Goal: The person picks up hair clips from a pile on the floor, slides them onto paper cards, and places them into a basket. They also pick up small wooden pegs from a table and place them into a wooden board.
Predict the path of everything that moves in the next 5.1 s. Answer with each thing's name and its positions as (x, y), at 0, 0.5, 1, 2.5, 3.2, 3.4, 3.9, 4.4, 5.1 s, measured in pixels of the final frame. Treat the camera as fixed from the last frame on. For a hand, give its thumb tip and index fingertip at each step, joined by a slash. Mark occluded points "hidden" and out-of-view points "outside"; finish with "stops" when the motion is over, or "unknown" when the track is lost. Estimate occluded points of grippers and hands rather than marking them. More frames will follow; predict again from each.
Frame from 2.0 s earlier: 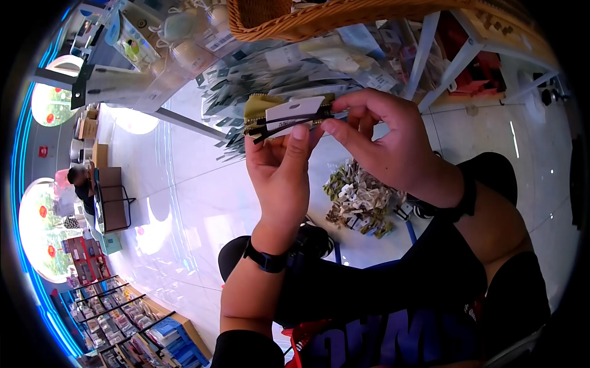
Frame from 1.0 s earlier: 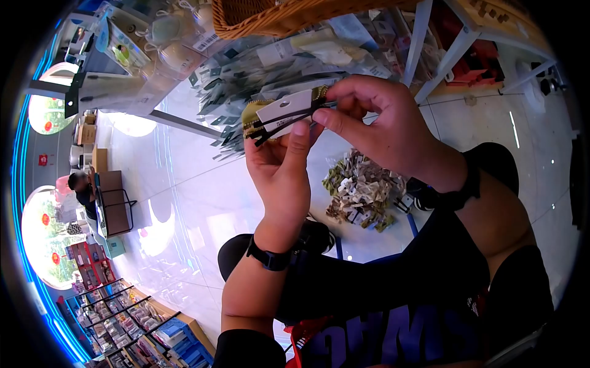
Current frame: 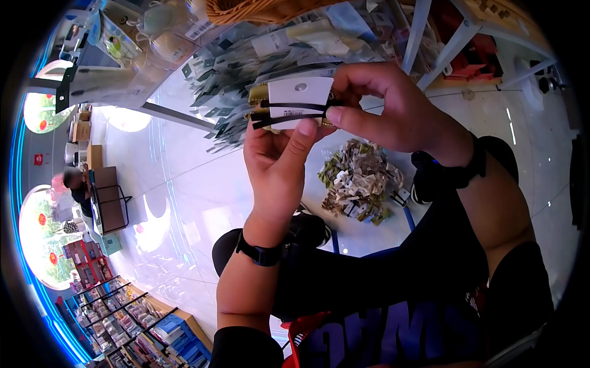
olive bow hair clips on white card: (295, 101) (295, 102) (283, 99) (322, 125) (293, 88) (297, 90) (300, 98) (300, 99) (333, 128)
left hand: (301, 119)/(297, 95) (302, 115)/(301, 98) (285, 111)/(280, 94) (310, 134)/(314, 112) (281, 105)/(290, 108) (285, 107)/(292, 109) (288, 112)/(296, 114) (288, 113)/(295, 117) (310, 125)/(319, 105)
right hand: (330, 116)/(340, 110) (332, 117)/(353, 117) (328, 111)/(346, 117) (342, 134)/(357, 129) (320, 108)/(340, 118) (322, 108)/(352, 119) (327, 113)/(337, 129) (326, 115)/(339, 130) (343, 121)/(344, 110)

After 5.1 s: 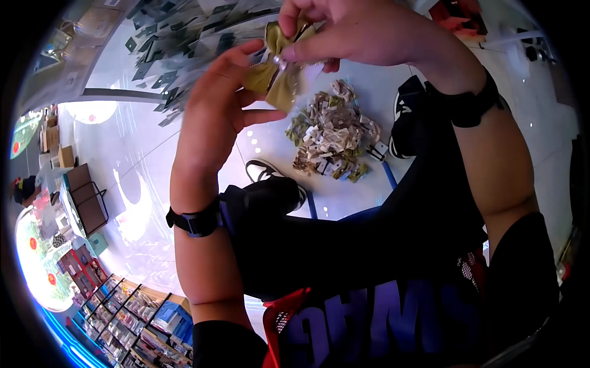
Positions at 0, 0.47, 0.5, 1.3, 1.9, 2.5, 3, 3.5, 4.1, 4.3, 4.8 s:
olive bow hair clips on white card: (280, 66) (344, 113) (344, 114) hidden hidden hidden hidden hidden hidden hidden hidden
small wooden peg: hidden hidden hidden hidden hidden hidden (142, 73) (270, 38) (245, 71) (236, 87) (245, 102)
left hand: (247, 66)/(262, 43) (326, 120)/(324, 102) (327, 120)/(326, 102) unknown
right hand: (291, 54)/(293, 42) (320, 71)/(333, 55) (320, 74)/(333, 58) (329, 64)/(337, 47) unknown

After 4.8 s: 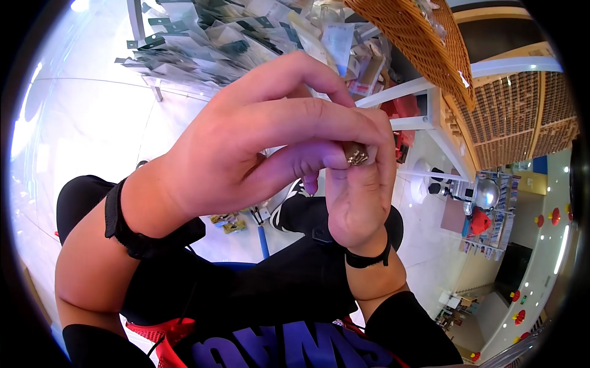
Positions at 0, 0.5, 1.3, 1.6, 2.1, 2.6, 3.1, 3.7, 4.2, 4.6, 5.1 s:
small wooden peg: (356, 155) (351, 148) (346, 186) (345, 187) (344, 189) (338, 160) (346, 147) (357, 130) (471, 148) (491, 153) hidden
left hand: (332, 149)/(366, 134) (321, 155)/(360, 124) (333, 210)/(367, 163) (341, 212)/(368, 166) (336, 215)/(362, 168) (343, 191)/(365, 144) (317, 124)/(329, 106) (330, 131)/(344, 79) (335, 84)/(338, 69) (329, 96)/(334, 96) (320, 119)/(321, 117)
right hand: (369, 146)/(331, 125) (366, 131)/(331, 128) (370, 155)/(315, 150) (373, 159)/(316, 151) (368, 162)/(309, 150) (362, 143)/(309, 132) (344, 118)/(359, 94) (354, 145)/(359, 124) (457, 209)/(454, 182) (492, 153)/(490, 151) (464, 138)/(465, 139)

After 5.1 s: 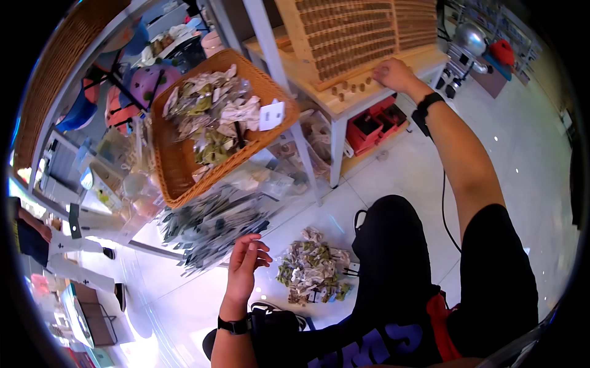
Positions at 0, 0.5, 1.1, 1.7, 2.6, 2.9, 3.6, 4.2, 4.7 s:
cream bow hair clips on white card: (240, 112) (240, 112) (240, 112) (232, 113) (207, 245) (232, 243) (234, 254) (233, 239) (234, 241)
left hand: (252, 242)/(258, 235) (254, 246)/(255, 233) (255, 252)/(255, 237) (256, 252)/(256, 237) (179, 284)/(201, 248) (223, 253)/(216, 243) (220, 266)/(220, 260) (219, 251)/(205, 240) (219, 250)/(208, 238)
right hand: (374, 73)/(378, 70) (295, 70)/(287, 65) (255, 128)/(245, 105) (243, 123)/(233, 107) (201, 255)/(195, 226) (234, 248)/(223, 229) (247, 262)/(244, 255) (246, 250)/(244, 244) (247, 249)/(251, 246)

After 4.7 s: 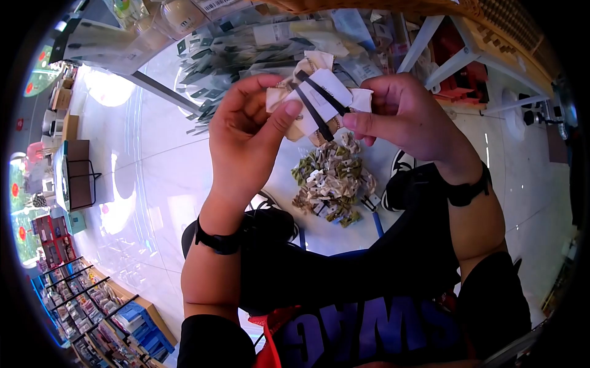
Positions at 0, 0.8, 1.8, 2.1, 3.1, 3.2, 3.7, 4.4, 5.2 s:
cream bow hair clips on white card: (316, 100) (311, 92) (313, 85) (312, 85) (335, 130) (334, 135) (341, 160) hidden hidden
left hand: (294, 103)/(278, 77) (293, 101)/(283, 75) (297, 101)/(277, 77) (300, 104)/(276, 75) (324, 122)/(321, 121) (326, 128)/(322, 130) (334, 167)/(325, 156) (334, 107)/(334, 100) (322, 107)/(323, 106)
right hand: (346, 120)/(346, 120) (347, 106)/(334, 83) (336, 117)/(339, 119) (338, 115)/(340, 118) (338, 120)/(336, 119) (345, 122)/(347, 113) (355, 136)/(359, 120) (355, 105)/(351, 99) outside

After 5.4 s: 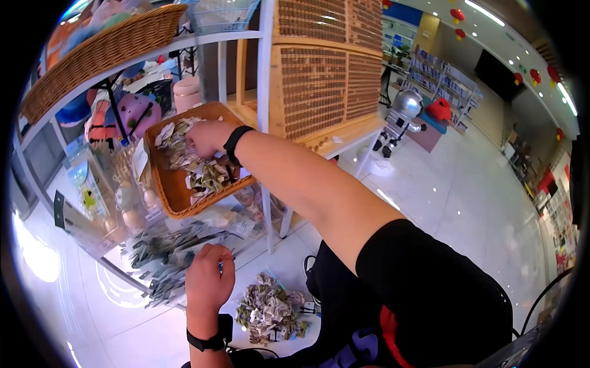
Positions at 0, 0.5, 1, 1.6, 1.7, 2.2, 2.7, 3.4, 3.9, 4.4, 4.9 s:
olive bow hair clips on white card: hidden hidden (222, 238) (203, 251) (202, 254) (215, 273) (228, 268) (210, 258) (207, 256) stops
left hand: (228, 255)/(230, 254) (228, 245)/(235, 251) (204, 255)/(220, 237) (206, 267)/(201, 250) (205, 265)/(201, 248) (218, 269)/(207, 260) (215, 267)/(209, 253) (220, 263)/(211, 250) (215, 262)/(206, 251) (214, 263)/(199, 251) (214, 263)/(198, 251)
right hand: (203, 150)/(196, 141) (228, 181)/(218, 176) (246, 274)/(242, 267) (446, 325)/(480, 290) (391, 336)/(404, 309) (259, 257)/(253, 251) (237, 261)/(229, 253) (230, 259)/(227, 250) stops

